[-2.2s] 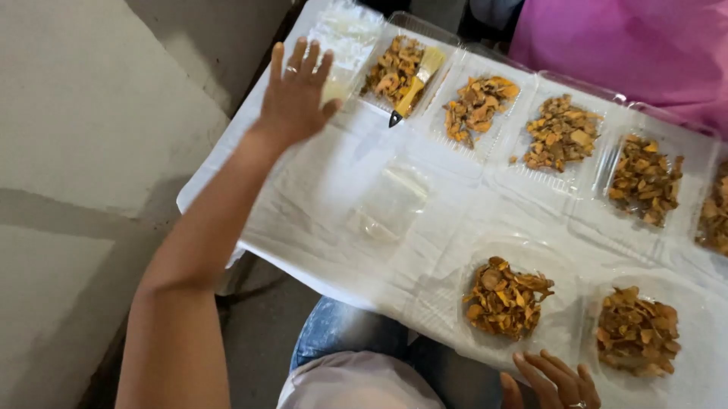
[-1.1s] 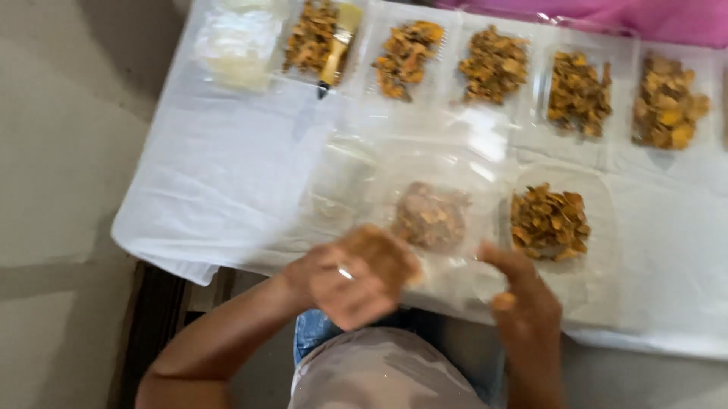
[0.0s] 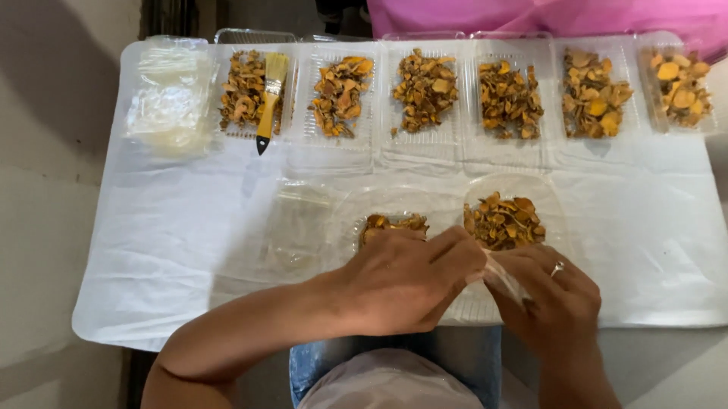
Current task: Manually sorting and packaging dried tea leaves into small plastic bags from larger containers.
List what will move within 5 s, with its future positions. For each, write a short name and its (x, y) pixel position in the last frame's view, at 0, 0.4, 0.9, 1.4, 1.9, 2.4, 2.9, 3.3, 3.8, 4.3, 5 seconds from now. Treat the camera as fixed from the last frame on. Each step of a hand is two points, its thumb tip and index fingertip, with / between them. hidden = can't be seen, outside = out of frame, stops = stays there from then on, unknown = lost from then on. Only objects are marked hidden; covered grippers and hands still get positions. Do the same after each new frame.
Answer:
small clear zip bag: (500, 276) (509, 299) (498, 303) (505, 303) (490, 235) (462, 240) (439, 241) (440, 240) (449, 235) (469, 236) (459, 240)
bunch of dried orange-brown leaf pieces: (394, 227) (394, 227) (394, 227) (394, 227) (394, 227) (403, 245) (404, 261) (414, 246) (371, 237) (371, 237) (402, 253)
left hand: (475, 270)/(473, 266) (478, 300)/(483, 307) (485, 360)/(477, 331) (481, 346)/(507, 319) (389, 282)/(399, 231) (385, 257)/(400, 245) (401, 257)/(415, 248) (408, 274)/(429, 222) (407, 275)/(447, 252) (390, 275)/(375, 248) (397, 260)/(388, 240)
right hand: (486, 267)/(486, 262) (482, 288)/(497, 239) (464, 341)/(516, 229) (475, 315)/(498, 257) (464, 272)/(481, 194) (451, 284)/(440, 201) (429, 283)/(421, 197) (431, 276)/(423, 195) (437, 271)/(426, 194) (452, 279)/(461, 185) (446, 279)/(450, 197)

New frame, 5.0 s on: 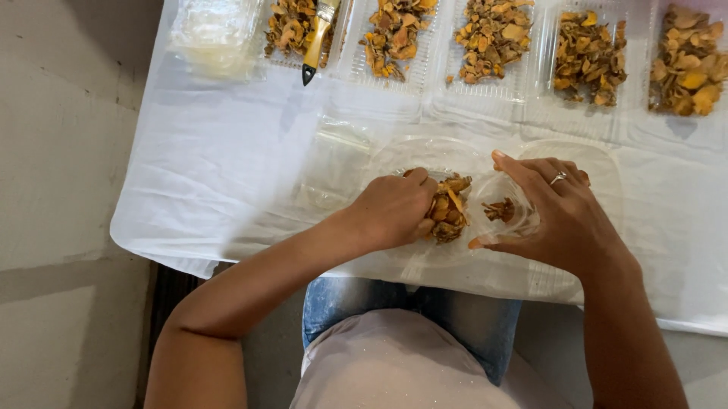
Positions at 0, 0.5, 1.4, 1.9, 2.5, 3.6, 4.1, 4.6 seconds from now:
small clear zip bag: (503, 208) (487, 207) (510, 205) (505, 207) (490, 206) (491, 204) (491, 202) (499, 197)
bunch of dried orange-brown leaf pieces: (446, 208) (459, 216) (451, 213) (441, 219) (458, 221) (443, 229) (430, 216) (477, 195)
left hand: (429, 222)/(423, 201) (441, 217)/(442, 210) (446, 244)/(461, 180) (429, 224)/(432, 206) (457, 217)/(444, 203) (412, 217)/(424, 221) (445, 215)/(442, 199) (499, 180)/(504, 146)
right hand: (480, 246)/(502, 160) (463, 235)/(473, 158) (486, 251)/(501, 153) (485, 246)/(503, 157) (465, 241)/(492, 149) (480, 243)/(494, 155) (473, 241)/(496, 150) (476, 230)/(497, 156)

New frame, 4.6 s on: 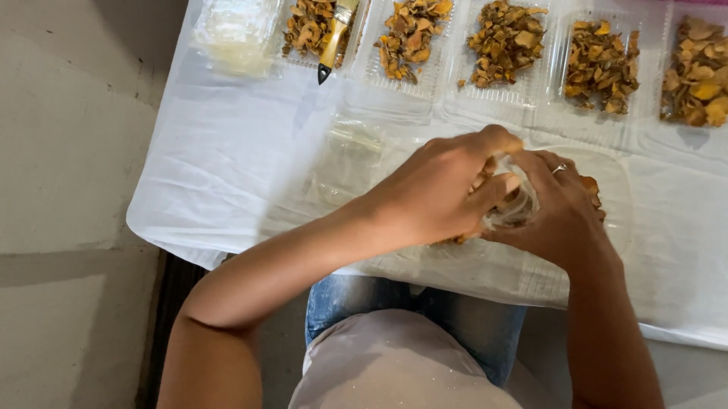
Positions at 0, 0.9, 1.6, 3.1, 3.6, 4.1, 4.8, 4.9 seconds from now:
small clear zip bag: (510, 200) (520, 206) (491, 206) (520, 199) (513, 202) (516, 209) stops
bunch of dried orange-brown leaf pieces: (491, 187) (520, 206) (477, 201) (517, 198) (510, 202) (511, 210) stops
left hand: (511, 181)/(517, 147) (445, 226)/(463, 212) (398, 198)/(429, 201) (436, 242)/(444, 239) (441, 230)/(451, 227) (483, 204)/(517, 200) (403, 212)/(406, 229) (410, 212)/(410, 225)
right hand: (485, 232)/(509, 159) (500, 248)/(526, 154) (468, 245)/(492, 147) (499, 241)/(522, 152) (493, 246)/(518, 154) (489, 246)/(513, 155) (485, 253)/(510, 162) (486, 254)/(512, 166)

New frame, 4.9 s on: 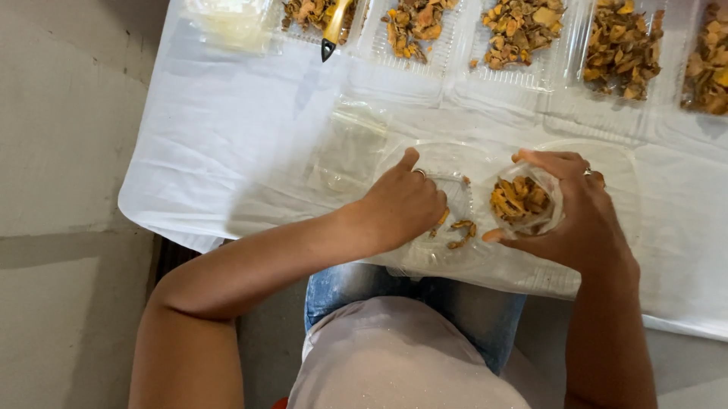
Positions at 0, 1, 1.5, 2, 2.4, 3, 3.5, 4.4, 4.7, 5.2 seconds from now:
bunch of dried orange-brown leaf pieces: (520, 199) (526, 205) (530, 205) (535, 196) (527, 196) (535, 198) (519, 193) stops
left hand: (414, 201)/(414, 214) (505, 228)/(515, 189) (496, 213)/(503, 193) (418, 211)/(429, 214) (415, 210)/(436, 213) (468, 162)/(484, 162) (436, 196)/(455, 187) (433, 250)/(436, 204) (423, 230)/(435, 227) (422, 223)/(433, 227)
right hand: (493, 246)/(524, 155) (489, 238)/(534, 151) (486, 240)/(543, 153) (498, 239)/(552, 144) (492, 239)/(540, 146) (498, 241)/(550, 149) (486, 241)/(532, 147) stops

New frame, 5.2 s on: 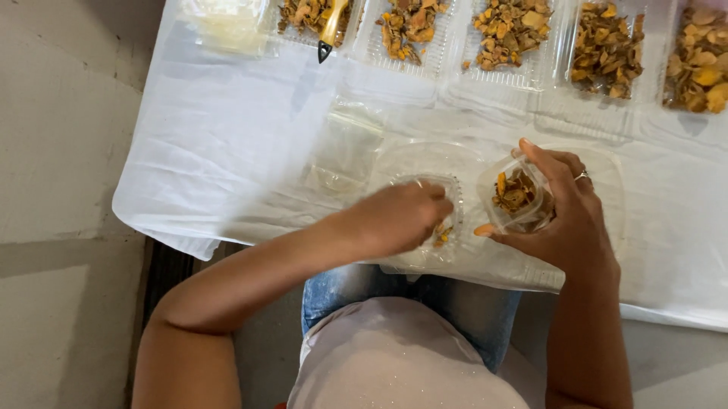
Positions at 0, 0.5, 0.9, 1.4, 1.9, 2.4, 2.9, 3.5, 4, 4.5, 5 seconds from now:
small clear zip bag: (518, 193) (532, 202) (529, 195) (522, 195) (518, 197) (521, 197) (518, 197) (518, 197) (515, 200) (515, 204) (523, 213)
bunch of dried orange-brown leaf pieces: (515, 192) (532, 203) (526, 194) (520, 193) (516, 196) (519, 196) (515, 196) (515, 196) (514, 200) (513, 204) (525, 210)
left hand: (421, 221)/(432, 224) (507, 197)/(525, 191) (415, 232)/(450, 213) (428, 241)/(438, 247) (438, 204)/(435, 204) (449, 198)/(440, 190) (415, 242)/(437, 246) (422, 245)/(434, 252) (475, 185)/(493, 201) (401, 227)/(404, 230) (511, 219)/(503, 208)
right hand: (486, 236)/(527, 147) (493, 225)/(535, 144) (489, 238)/(540, 146) (485, 240)/(532, 147) (483, 241)/(524, 148) (488, 240)/(533, 149) (481, 239)/(527, 147) (480, 239)/(526, 149) (481, 241)/(521, 150) (479, 246)/(525, 156) (482, 243)/(525, 162)

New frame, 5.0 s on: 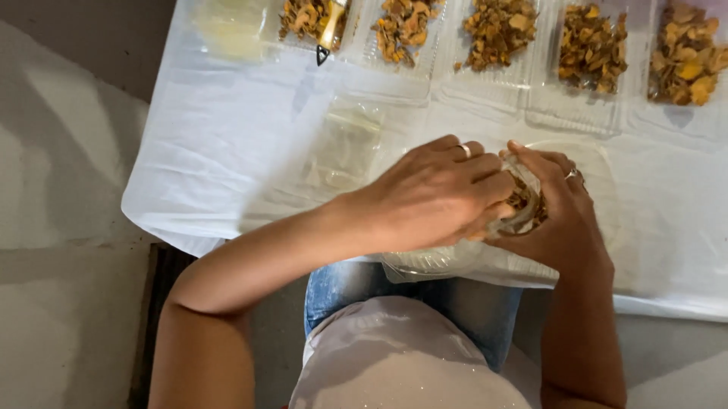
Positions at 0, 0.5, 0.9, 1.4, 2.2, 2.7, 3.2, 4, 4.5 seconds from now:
small clear zip bag: (518, 202) (515, 197) (524, 213) (500, 242) (520, 241) (508, 245) (490, 258) (457, 248) (433, 246)
bunch of dried orange-brown leaf pieces: (519, 200) (516, 197) (517, 227) (497, 256) (516, 257) (505, 252) (488, 265) (454, 253) (432, 252)
left hand: (504, 205)/(496, 194) (510, 227)/(526, 186) (481, 225)/(528, 194) (469, 261)/(482, 249) (495, 252)/(503, 241) (482, 231)/(489, 225) (488, 230)/(493, 231) (438, 223)/(433, 218) (415, 222)/(413, 218)
right hand: (479, 234)/(517, 153) (494, 187)/(546, 158) (567, 203)/(540, 218) (529, 230)/(502, 196) (566, 219)/(557, 256) (533, 230)/(522, 219) (514, 238)/(519, 227) (506, 214)/(503, 214) (475, 219)/(473, 213)

